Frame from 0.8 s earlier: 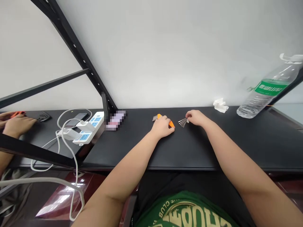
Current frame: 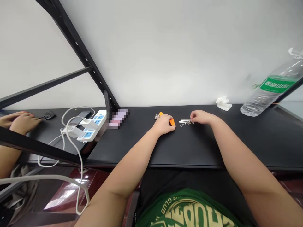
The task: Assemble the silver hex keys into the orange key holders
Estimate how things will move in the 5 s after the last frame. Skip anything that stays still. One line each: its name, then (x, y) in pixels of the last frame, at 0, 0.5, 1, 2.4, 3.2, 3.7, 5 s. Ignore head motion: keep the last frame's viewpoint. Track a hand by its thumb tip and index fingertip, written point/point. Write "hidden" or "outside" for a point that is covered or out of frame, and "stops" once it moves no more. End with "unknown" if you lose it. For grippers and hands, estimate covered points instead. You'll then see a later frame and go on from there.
silver hex key: (186, 120) (179, 114) (180, 114) (174, 112) hidden hidden hidden
silver hex key: hidden hidden hidden (185, 120) (183, 114) (180, 115) (180, 112)
left hand: (174, 127)/(173, 121) (174, 122)/(173, 117) (176, 122)/(175, 118) (176, 122)/(173, 116) (175, 123)/(173, 115) stops
right hand: (192, 121)/(192, 120) (185, 114)/(183, 114) (186, 113)/(183, 114) (192, 118)/(190, 118) (188, 115)/(188, 115) (185, 118)/(186, 116) (184, 107)/(182, 110)

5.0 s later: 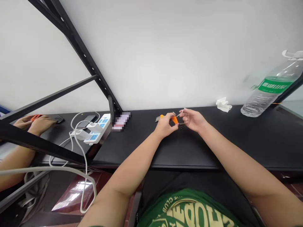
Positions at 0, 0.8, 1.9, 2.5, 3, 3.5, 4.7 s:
orange hex key holder: (175, 120) (176, 119) (171, 118) (169, 117) (169, 117) (173, 119) (171, 119)
silver hex key: hidden hidden hidden (185, 123) (178, 117) (178, 116) hidden
left hand: (177, 124)/(175, 116) (178, 124)/(174, 116) (174, 122)/(173, 116) (170, 121)/(171, 114) (171, 122)/(170, 113) (174, 124)/(175, 115) (174, 123)/(174, 116)
right hand: (183, 109)/(181, 112) (175, 117)/(177, 115) (184, 118)/(180, 117) (191, 125)/(190, 125) (182, 120)/(181, 118) (179, 113)/(180, 115) (183, 119)/(184, 119)

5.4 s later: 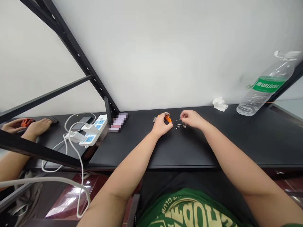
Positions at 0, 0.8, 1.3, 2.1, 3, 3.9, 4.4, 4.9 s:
silver hex key: hidden hidden hidden (180, 121) (173, 120) (173, 124) (175, 122) (175, 118)
right hand: (183, 121)/(182, 120) (179, 111)/(179, 113) (173, 114)/(177, 118) (178, 118)/(179, 118) (178, 124)/(178, 122) (175, 125)/(176, 125) (174, 120)/(178, 121) (173, 115)/(176, 118)

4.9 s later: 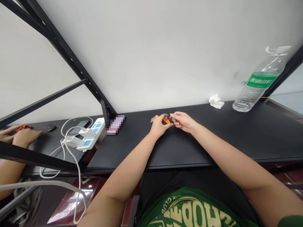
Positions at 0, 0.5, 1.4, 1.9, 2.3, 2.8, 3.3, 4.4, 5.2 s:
silver hex key: hidden hidden (174, 120) (173, 122) (173, 121) (173, 118) (170, 115) hidden hidden
right hand: (169, 115)/(173, 118) (177, 122)/(178, 122) (179, 125)/(178, 124) (175, 124)/(175, 123) (176, 123)/(176, 122) (172, 114)/(175, 117) (170, 114)/(169, 115) (172, 120)/(170, 118) (181, 130)/(181, 130)

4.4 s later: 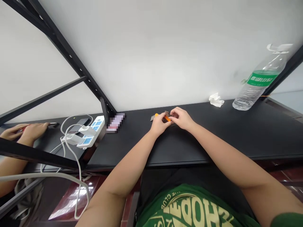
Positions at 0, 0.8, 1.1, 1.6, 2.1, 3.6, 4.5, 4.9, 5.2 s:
orange hex key holder: (167, 117) (165, 116) (165, 116) (165, 116) (167, 118) (171, 123) (194, 114) stops
orange hex key holder: (156, 115) (156, 115) (156, 115) (156, 115) (156, 115) (156, 115) (165, 119) (168, 121) (167, 122)
silver hex key: hidden (175, 126) (174, 122) (171, 120) (172, 116) hidden hidden hidden hidden
bunch of silver hex keys: (152, 118) (152, 118) (152, 118) (152, 118) (152, 118) (152, 118) (168, 117) (170, 120) (170, 121)
left hand: (174, 121)/(171, 116) (171, 121)/(167, 113) (169, 121)/(166, 112) (169, 120)/(167, 112) (172, 122)/(168, 114) (174, 129)/(172, 114) (164, 118)/(167, 118) stops
right hand: (171, 118)/(169, 116) (181, 128)/(181, 128) (178, 125)/(177, 124) (176, 124)/(173, 122) (172, 114)/(174, 114) (169, 120)/(172, 122) (166, 118)/(168, 115) (169, 118)/(168, 118) (171, 119)/(171, 120)

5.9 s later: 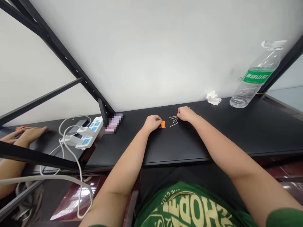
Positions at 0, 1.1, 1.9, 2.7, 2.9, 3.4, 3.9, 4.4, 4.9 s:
silver hex key: (174, 124) (174, 124) (174, 124) (174, 124) (174, 126) (178, 121) (180, 121) hidden hidden
left hand: (161, 122)/(162, 122) (165, 129)/(165, 124) (165, 127)/(165, 125) (166, 124)/(166, 124) (165, 123)/(166, 124) (167, 125)/(167, 124) (166, 123)/(167, 125) (164, 121)/(166, 121) (164, 124)/(165, 121)
right hand: (178, 115)/(180, 116) (183, 122)/(182, 121) (179, 115)/(179, 114) (181, 120)/(182, 120) (179, 126)/(179, 126) (183, 123)/(183, 123) (187, 120)/(185, 121) (175, 120)/(175, 119) (167, 123)/(166, 123)

